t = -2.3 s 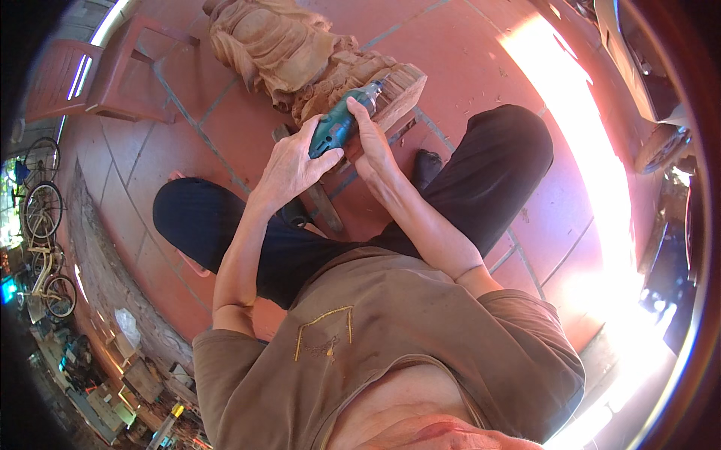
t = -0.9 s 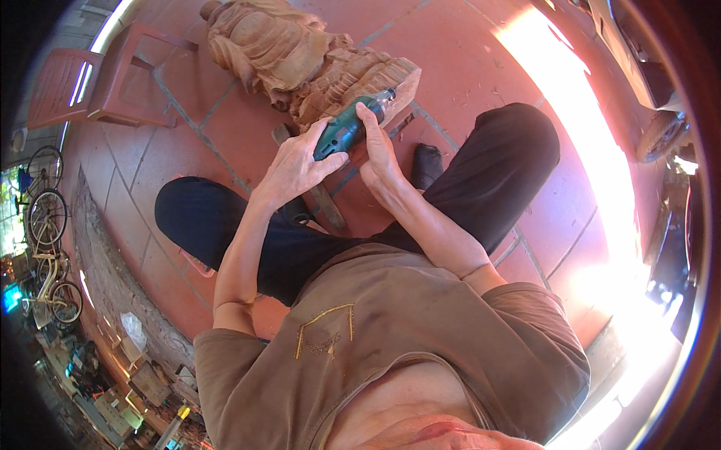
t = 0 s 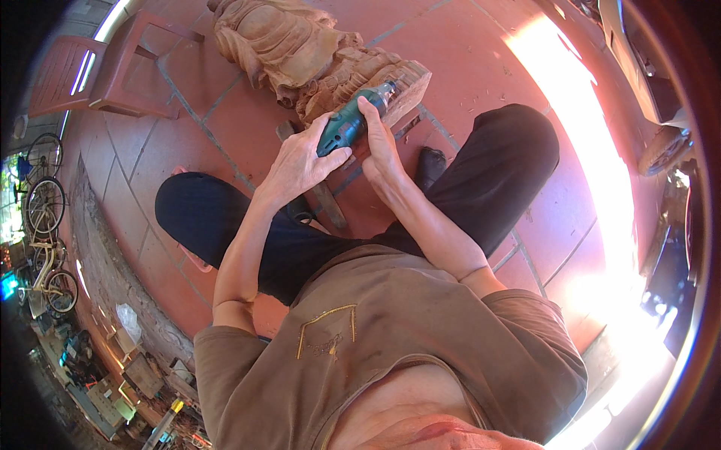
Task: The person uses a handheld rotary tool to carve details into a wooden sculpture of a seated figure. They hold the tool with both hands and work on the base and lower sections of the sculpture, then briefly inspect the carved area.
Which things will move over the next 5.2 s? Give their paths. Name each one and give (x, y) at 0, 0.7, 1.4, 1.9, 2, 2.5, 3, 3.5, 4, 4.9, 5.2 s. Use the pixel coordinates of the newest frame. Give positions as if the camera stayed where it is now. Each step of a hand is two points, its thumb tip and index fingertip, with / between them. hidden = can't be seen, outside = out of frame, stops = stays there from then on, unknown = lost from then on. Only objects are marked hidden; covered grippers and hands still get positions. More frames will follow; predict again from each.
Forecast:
teal handheld rotary tool: (351, 119) (342, 123) (346, 126) (345, 125) (345, 123) (337, 125) (335, 128) (339, 131) (341, 134) (337, 132) (335, 129)
left hand: (347, 152)/(334, 117) (342, 157)/(325, 125) (342, 162)/(327, 125) (342, 160)/(327, 124) (342, 159)/(326, 123) (337, 160)/(321, 126) (334, 164)/(317, 129) (335, 167)/(321, 132) (336, 170)/(325, 132) (331, 167)/(319, 131) (330, 163)/(317, 130)
right hand: (361, 100)/(351, 109) (354, 100)/(339, 119) (359, 103)/(347, 118) (359, 102)/(345, 117) (357, 101)/(343, 116) (349, 102)/(335, 123) (344, 107)/(331, 125) (349, 110)/(336, 125) (354, 112)/(341, 127) (349, 111)/(334, 126) (346, 107)/(331, 124)

